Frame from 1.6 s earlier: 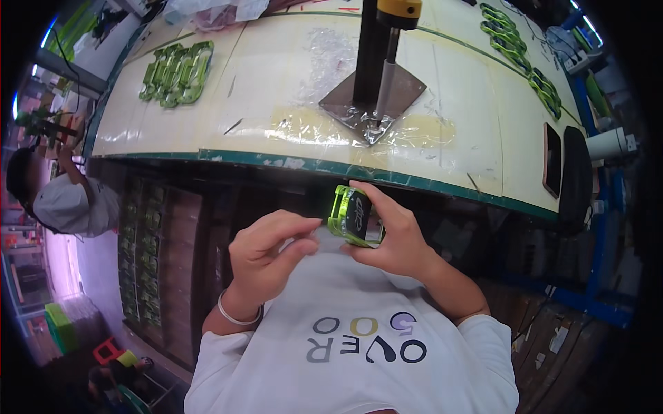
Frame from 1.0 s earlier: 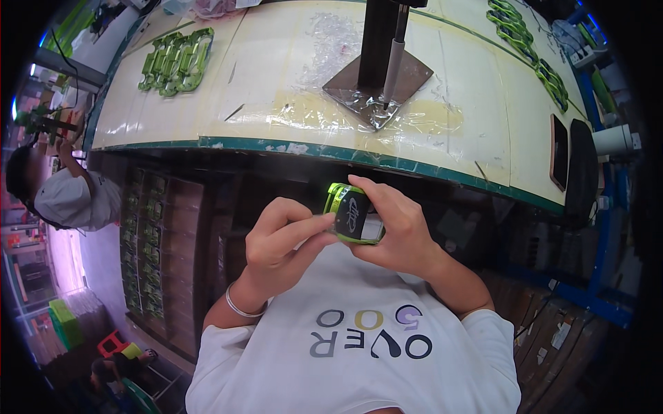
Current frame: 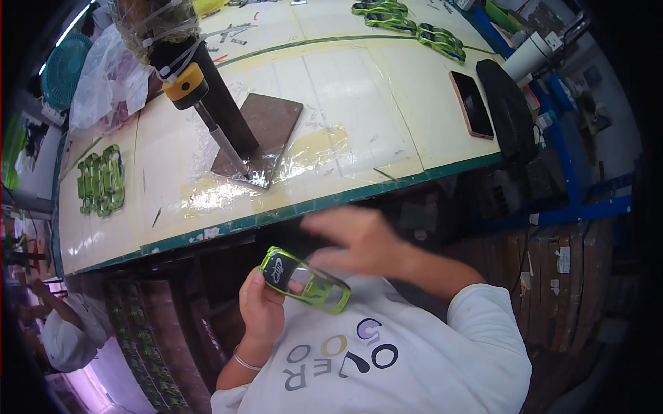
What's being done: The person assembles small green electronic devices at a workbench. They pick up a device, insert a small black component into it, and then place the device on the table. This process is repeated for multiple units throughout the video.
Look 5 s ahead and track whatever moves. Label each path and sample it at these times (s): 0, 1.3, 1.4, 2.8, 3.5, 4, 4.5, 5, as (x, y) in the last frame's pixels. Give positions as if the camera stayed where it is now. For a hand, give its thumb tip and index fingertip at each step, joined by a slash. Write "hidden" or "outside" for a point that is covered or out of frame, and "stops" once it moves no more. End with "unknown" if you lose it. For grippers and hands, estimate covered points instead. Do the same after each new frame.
green toy car shell: (305, 280) (292, 293) (292, 293) (279, 244) (258, 228) (270, 224) (258, 211) (252, 208)
left hand: (255, 273)/(278, 267) (290, 285)/(298, 290) (291, 285)/(298, 290) (297, 268)/(265, 196) (262, 251)/(255, 170) (283, 241)/(259, 170) (292, 278)/(235, 190) (312, 300)/(231, 193)
right hand: (321, 258)/(312, 219) (321, 265)/(319, 267) (320, 266)/(319, 267) (308, 197)/(275, 199) (310, 166)/(259, 177) (326, 178)/(284, 175) (309, 161)/(264, 188) (309, 153)/(275, 187)

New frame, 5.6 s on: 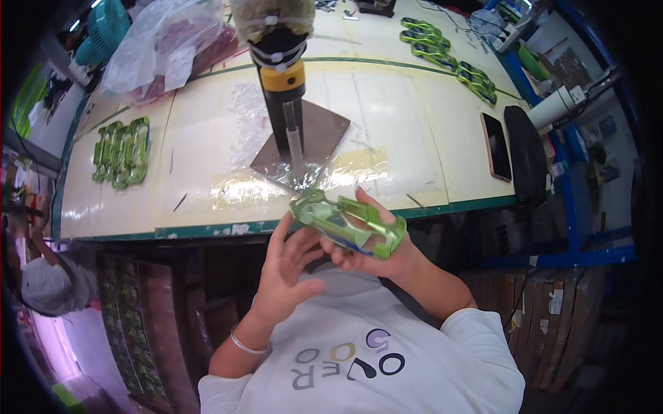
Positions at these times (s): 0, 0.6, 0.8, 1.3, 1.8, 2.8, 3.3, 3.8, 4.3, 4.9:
green toy car shell: (348, 224) (421, 84) (433, 73) stops
green toy car shell: (137, 151) (137, 151) (137, 151) (141, 170) (305, 262) (338, 274) (325, 269) (329, 269) (327, 269) (327, 261)
left hand: (325, 285)/(288, 214) (253, 253)/(256, 240) (209, 218)/(201, 205) (158, 190)/(152, 190) (240, 203)/(242, 195) (210, 173)/(212, 167) (261, 286)/(263, 274) (308, 296)/(309, 277) (306, 295)/(309, 274) (306, 281)/(305, 257)
right hand: (366, 189)/(328, 207) (425, 100)/(433, 78) (437, 96)/(444, 80) (449, 127)/(462, 113) (299, 292)/(301, 237) (327, 297)/(330, 245) (325, 294)/(324, 240) (335, 288)/(330, 239) (337, 284)/(331, 239) (332, 283)/(333, 237)

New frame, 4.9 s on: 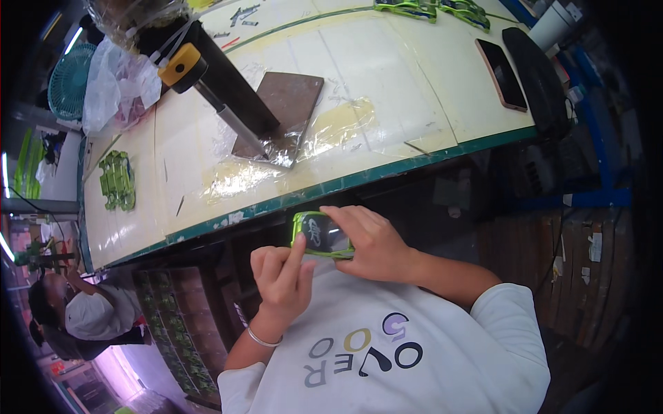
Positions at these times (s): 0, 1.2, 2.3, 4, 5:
green toy car shell: (322, 235) (289, 240) (287, 237) (291, 245) (319, 248)
left hand: (310, 259)/(300, 235) (240, 247)/(257, 224) (250, 237)/(267, 217) (258, 244)/(273, 228) (312, 256)/(320, 239)
right hand: (341, 255)/(328, 207) (391, 161)/(388, 153) (363, 99)/(367, 94) (388, 94)/(388, 94) (340, 230)/(337, 226)

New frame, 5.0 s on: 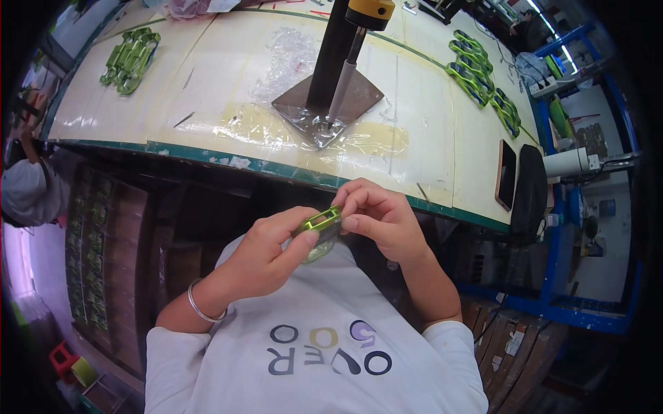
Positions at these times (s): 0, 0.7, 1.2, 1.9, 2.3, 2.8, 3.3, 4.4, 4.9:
green toy car shell: (320, 232) (325, 213) (330, 219) (337, 227) (356, 180) (361, 180) (366, 178) (369, 162) (372, 159)
left hand: (312, 237)/(323, 224) (312, 230)/(320, 203) (317, 238)/(324, 211) (317, 254)/(320, 177) (338, 216)/(321, 129) (345, 206)/(326, 130) (357, 194)/(333, 134) (349, 251)/(309, 136) (357, 254)/(307, 130)
right hand: (347, 225)/(347, 220) (303, 254)/(339, 194) (310, 242)/(336, 197) (338, 238)/(339, 180) (380, 154)/(326, 143) (394, 152)/(326, 139) (403, 154)/(342, 153) (385, 137)/(336, 144) (387, 131)/(338, 136)

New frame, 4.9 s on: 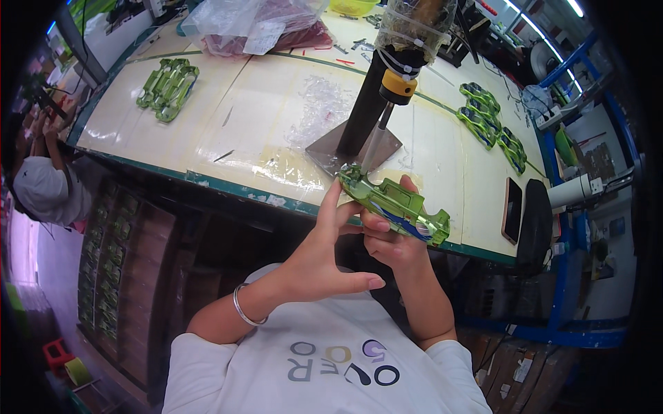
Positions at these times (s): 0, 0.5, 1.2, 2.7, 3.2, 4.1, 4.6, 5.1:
green toy car shell: (394, 205) (387, 229) (465, 164) (474, 153) stops
green toy car shell: (178, 92) (178, 92) (181, 102) (355, 251) (354, 255) (354, 263) (331, 273) (324, 274)
left hand: (379, 282)/(339, 178) (327, 238)/(320, 191) (184, 130)/(181, 127) (260, 133)/(262, 125) (312, 262)/(321, 239) (327, 276)/(335, 253) (294, 245)/(309, 243) (289, 247)/(304, 248)
right hand: (405, 179)/(365, 184) (402, 204)/(364, 213) (468, 179)/(479, 158) (334, 285)/(357, 237) (333, 282)/(361, 234) (337, 286)/(359, 246) (417, 200)/(422, 187) (436, 169)/(433, 166)

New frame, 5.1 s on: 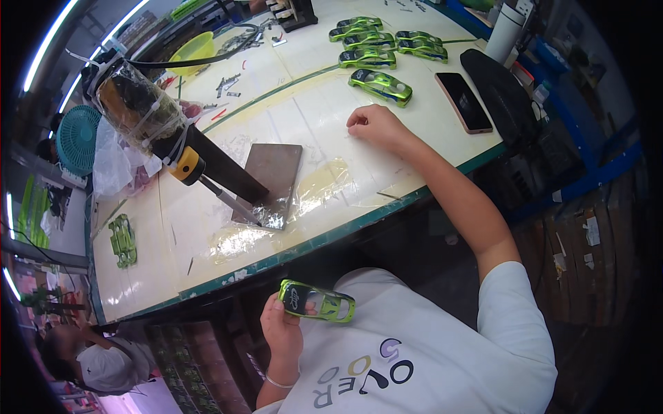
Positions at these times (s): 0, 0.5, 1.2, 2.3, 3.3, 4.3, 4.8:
green toy car shell: (317, 302) (322, 296) (335, 300) (317, 256) (310, 241) (303, 232) (301, 229)
left hand: (275, 300)/(290, 291) (294, 300)/(308, 287) (328, 309)/(335, 296) (311, 292)/(283, 226) (298, 265)/(271, 210) (318, 303)/(252, 231) (326, 314)/(252, 235)
right hand: (355, 132)/(353, 131) (352, 185)/(353, 185) (352, 289)/(348, 281) (324, 222)/(290, 227) (315, 200)/(271, 219) (314, 188)/(278, 231) (313, 182)/(273, 229)

